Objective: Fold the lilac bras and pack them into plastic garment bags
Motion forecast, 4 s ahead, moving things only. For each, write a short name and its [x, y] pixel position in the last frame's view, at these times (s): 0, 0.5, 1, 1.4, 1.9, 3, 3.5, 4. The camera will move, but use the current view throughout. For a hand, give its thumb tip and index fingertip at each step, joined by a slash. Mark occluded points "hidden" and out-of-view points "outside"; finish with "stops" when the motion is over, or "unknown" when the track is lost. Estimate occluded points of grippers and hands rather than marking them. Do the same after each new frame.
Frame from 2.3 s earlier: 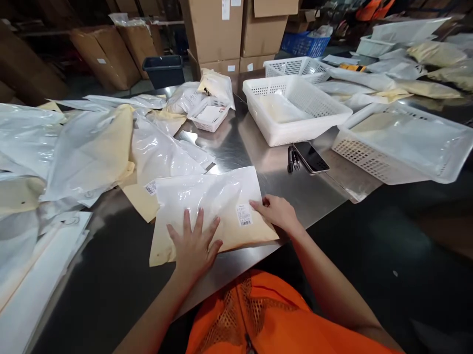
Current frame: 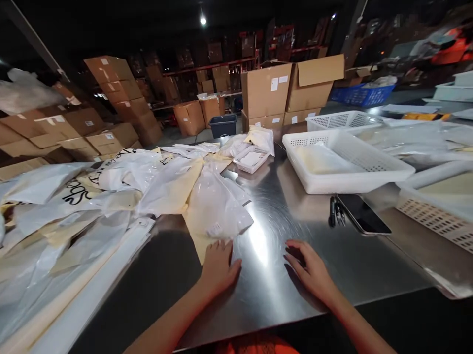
white and yellow plastic garment bag: [214, 211] [218, 272] [213, 278] [227, 266] [249, 258] [275, 255] [257, 245] [239, 222]
lilac bra with tags: hidden hidden hidden hidden hidden [298, 255] [261, 248] [404, 242]
left hand: [237, 261]/[231, 243] [167, 294]/[175, 276] [271, 301]/[282, 336] [212, 308]/[208, 338] [245, 314]/[238, 311] [269, 258]/[266, 269] [238, 223]/[233, 236] [218, 216]/[216, 227]
right hand: [288, 253]/[285, 245] [269, 239]/[267, 231] [268, 281]/[260, 267] [288, 265]/[294, 254] [283, 274]/[311, 256] [304, 277]/[309, 271] [283, 257]/[273, 253] [435, 284]/[450, 311]

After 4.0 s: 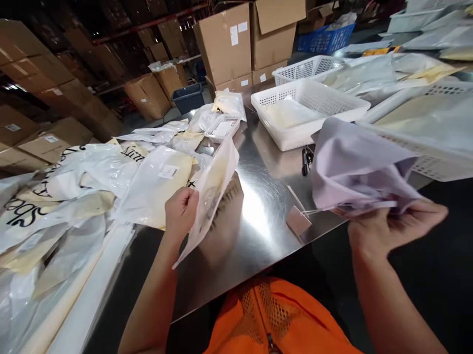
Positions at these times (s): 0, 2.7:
white and yellow plastic garment bag: [213, 192] [210, 238]
lilac bra with tags: [362, 169] [272, 188]
left hand: [194, 192]/[194, 204] [205, 231]/[203, 238]
right hand: [385, 196]/[394, 214] [227, 257]/[216, 245]

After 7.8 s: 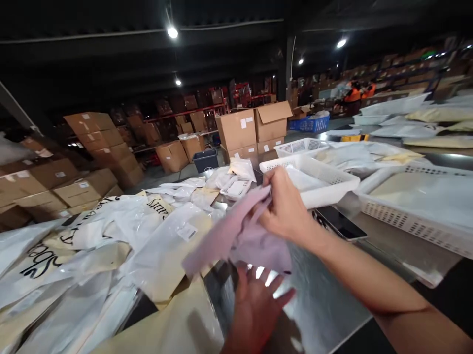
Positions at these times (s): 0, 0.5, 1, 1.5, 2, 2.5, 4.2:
lilac bra with tags: [244, 234] [232, 229] [229, 276] [233, 272] [235, 265] [260, 283] [260, 286]
left hand: [248, 264]/[273, 263] [233, 282]/[233, 276] outside [210, 280]/[210, 279] [112, 254]/[120, 246] [150, 343]/[151, 344] outside/[269, 347]
right hand: [263, 198]/[263, 186] [261, 169]/[257, 176] [230, 225]/[218, 208] [252, 307]/[257, 281] [312, 236]/[305, 220] [364, 267]/[366, 256] [337, 333]/[321, 327]

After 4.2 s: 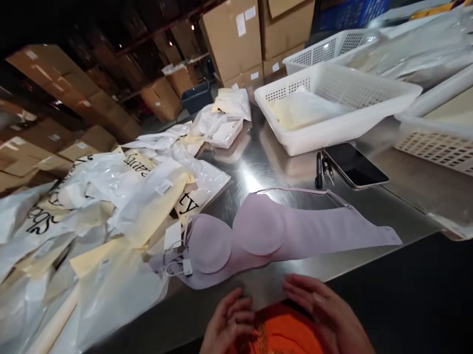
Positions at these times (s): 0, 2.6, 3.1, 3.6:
lilac bra with tags: [235, 238] [226, 241] [258, 232] [225, 245]
left hand: [234, 315]/[236, 288] [90, 280]/[94, 278] [253, 251]/[246, 248] [220, 294]/[226, 284]
right hand: [308, 287]/[293, 277] [442, 219]/[405, 198] [423, 211]/[382, 189] [233, 246]/[225, 215]

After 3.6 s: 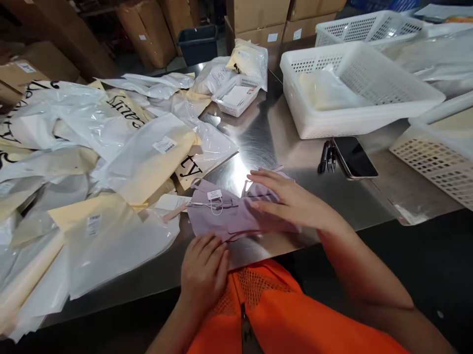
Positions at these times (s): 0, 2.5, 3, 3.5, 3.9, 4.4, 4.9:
white and yellow plastic garment bag: [115, 239] [247, 193] [241, 202] [241, 194] [242, 183] [244, 193] [242, 204]
lilac bra with tags: [236, 211] hidden [272, 263] [254, 226] [240, 198] [238, 229] hidden
left hand: [229, 251]/[235, 243] [233, 240]/[240, 239] [250, 264]/[252, 265] [225, 233]/[236, 233] [212, 207]/[216, 208] [219, 240]/[231, 239] [212, 264]/[209, 288]

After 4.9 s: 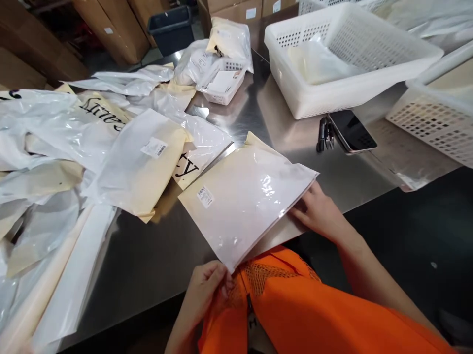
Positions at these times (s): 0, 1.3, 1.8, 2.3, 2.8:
white and yellow plastic garment bag: [248, 197] [243, 223] [237, 220] [230, 215] [228, 212]
left hand: [225, 262]/[225, 285] [206, 271]/[199, 299] [171, 203]/[174, 211] [166, 202]/[169, 206] [163, 199]/[168, 204]
right hand: [288, 205]/[284, 193] [317, 177]/[322, 176] [260, 143]/[263, 149] [262, 150]/[265, 154] [221, 215]/[212, 183]

